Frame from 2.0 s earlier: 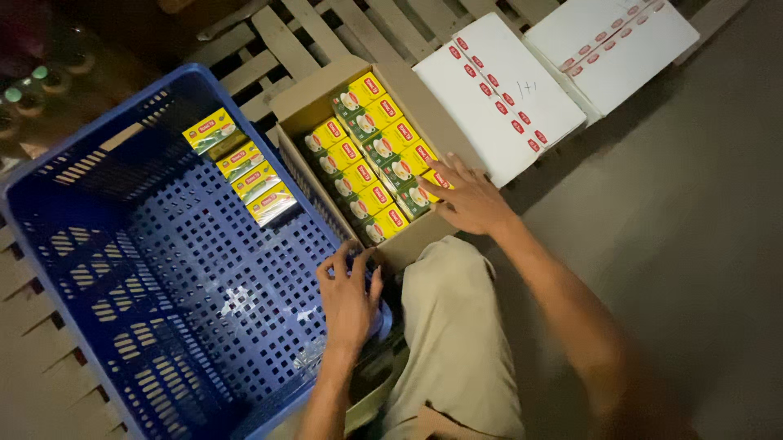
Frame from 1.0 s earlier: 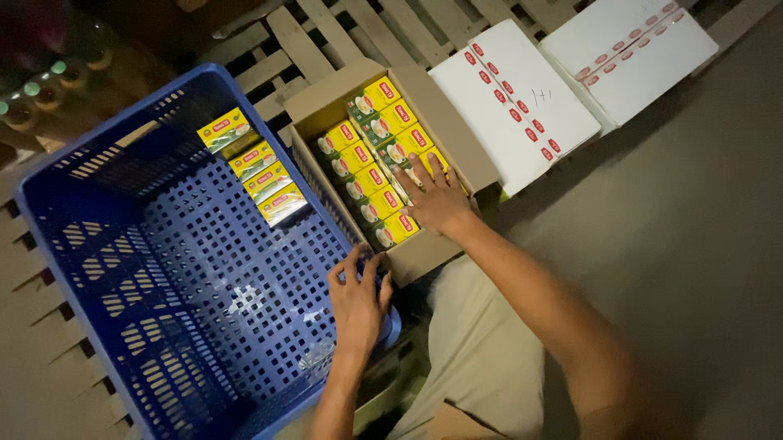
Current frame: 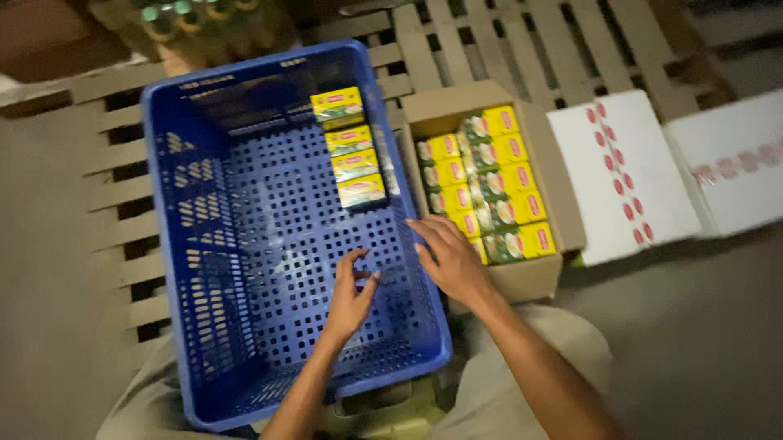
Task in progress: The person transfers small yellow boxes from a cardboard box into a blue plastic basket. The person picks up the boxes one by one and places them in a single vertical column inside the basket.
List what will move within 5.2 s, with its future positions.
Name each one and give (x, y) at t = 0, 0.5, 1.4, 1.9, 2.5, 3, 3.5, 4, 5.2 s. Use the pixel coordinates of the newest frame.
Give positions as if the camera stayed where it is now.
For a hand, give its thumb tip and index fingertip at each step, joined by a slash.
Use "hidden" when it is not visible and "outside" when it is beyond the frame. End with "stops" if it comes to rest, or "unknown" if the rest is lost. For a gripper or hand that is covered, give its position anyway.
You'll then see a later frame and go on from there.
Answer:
small yellow and green tea box: (336, 104) (336, 104) (342, 118) (342, 160) (383, 231) (458, 223) (448, 146) (435, 139) (440, 138)
left hand: (374, 272)/(366, 252) (335, 170)/(326, 163) (349, 130)/(321, 115) (348, 183)/(323, 157) (370, 249)/(360, 207) (426, 245)/(401, 188) (446, 270)/(445, 267) (447, 269)/(445, 269) (440, 266)/(449, 246)
right hand: (418, 247)/(407, 223) (412, 245)/(402, 218) (418, 250)/(406, 232) (414, 244)/(409, 212) (378, 260)/(385, 206) (451, 245)/(457, 202) (458, 165)/(450, 127) (468, 159)/(435, 127) (440, 174)/(437, 134)

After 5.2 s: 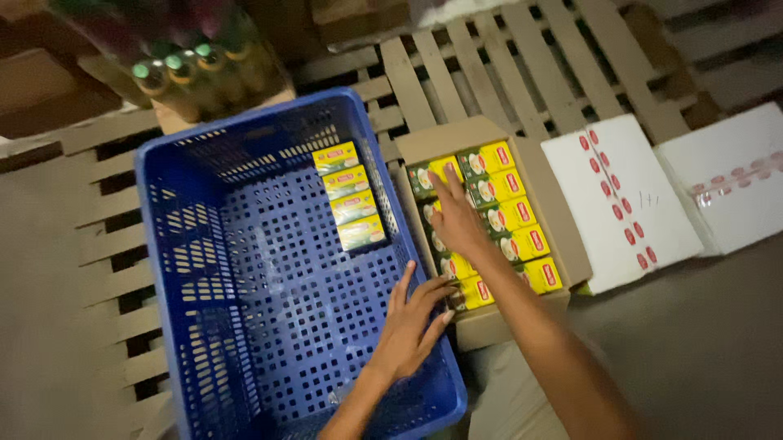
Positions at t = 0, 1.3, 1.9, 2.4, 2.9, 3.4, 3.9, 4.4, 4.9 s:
small yellow and green tea box: (361, 233) (361, 233) (363, 235) (361, 247) (366, 268) (438, 312) (460, 220) (443, 202) (439, 205)
left hand: (446, 315)/(454, 291) (347, 243)/(334, 248) (359, 240)/(331, 227) (363, 267)/(339, 242) (359, 293)/(339, 250) (427, 336)/(407, 276) (473, 347)/(472, 330) (471, 344)/(482, 323) (468, 345)/(481, 326)
right hand: (437, 212)/(431, 173) (389, 278)/(402, 215) (389, 275)/(397, 214) (388, 275)/(397, 213) (386, 302)/(379, 250) (447, 340)/(441, 287) (478, 243)/(473, 200) (461, 218)/(442, 186) (447, 221)/(436, 187)

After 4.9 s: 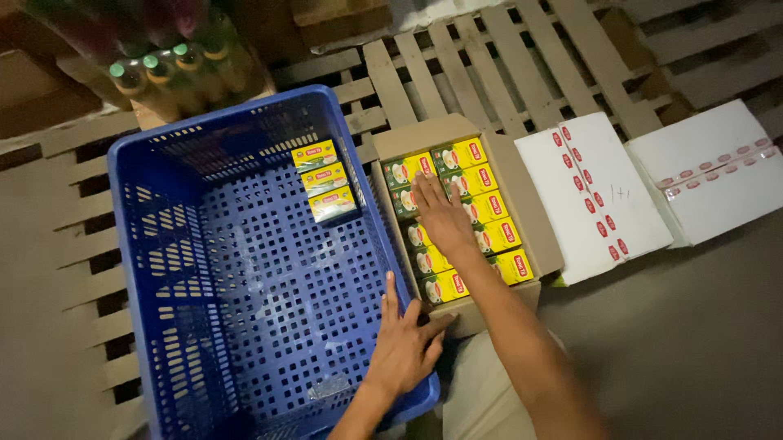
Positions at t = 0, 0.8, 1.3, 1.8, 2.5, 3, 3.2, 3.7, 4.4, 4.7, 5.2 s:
small yellow and green tea box: (332, 204) (332, 204) (332, 204) (332, 204) (334, 208) (340, 222) (333, 228) (324, 219) (438, 275) (452, 241) (433, 225)
left hand: (440, 334)/(453, 316) (441, 332)/(455, 312) (425, 353)/(430, 307) (322, 265)/(317, 259) (328, 215)/(304, 210) (346, 241)/(320, 221) (341, 247)/(315, 229) (329, 242)/(296, 209) (423, 298)/(408, 245) (432, 323)/(422, 306) (434, 324)/(429, 309)
right hand: (424, 215)/(413, 182) (425, 219)/(417, 173) (385, 245)/(373, 228) (373, 257)/(360, 217) (382, 257)/(390, 213) (372, 256)/(382, 209) (370, 257)/(373, 208) (390, 242)/(386, 214) (440, 300)/(443, 255) (457, 264)/(456, 220) (449, 238)/(433, 204)

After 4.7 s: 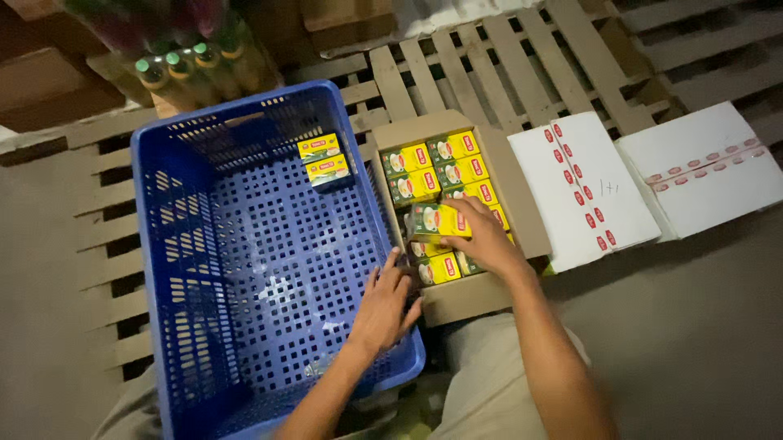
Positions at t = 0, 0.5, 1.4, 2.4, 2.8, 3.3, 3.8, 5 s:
small yellow and green tea box: (440, 221) (426, 211) stops
small yellow and green tea box: (327, 170) (327, 170) (327, 170) (327, 170) (327, 170) (327, 170) (327, 170) (332, 191)
left hand: (420, 297)/(412, 283) (422, 299)/(418, 285) (420, 297)/(416, 293) (422, 299)/(418, 296) (422, 296)/(418, 295) (419, 305)/(415, 270) (316, 208)/(302, 202) (336, 207)/(318, 190)
right hand: (444, 242)/(444, 202) (440, 224)/(425, 191) (407, 234)/(406, 196) (440, 229)/(428, 185) (444, 220)/(456, 177) (401, 234)/(394, 231) (381, 241)/(395, 246) (392, 245)/(409, 248)

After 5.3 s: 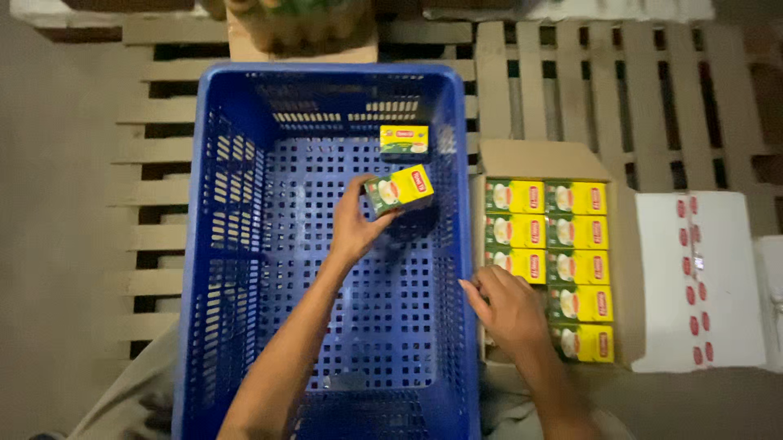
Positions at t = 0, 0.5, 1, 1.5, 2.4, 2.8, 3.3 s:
small yellow and green tea box: (399, 189) (511, 301) (556, 360) (538, 315) (512, 295) stops
left hand: (399, 211)/(377, 178) (496, 328)/(486, 261) (525, 368)/(529, 301) (501, 397)/(495, 365) stops
right hand: (464, 286)/(477, 289) (576, 325)/(572, 279) (541, 376)/(548, 318) (536, 333)/(541, 285) (510, 308)/(509, 273) (503, 310)/(533, 270) (506, 308)/(538, 267)

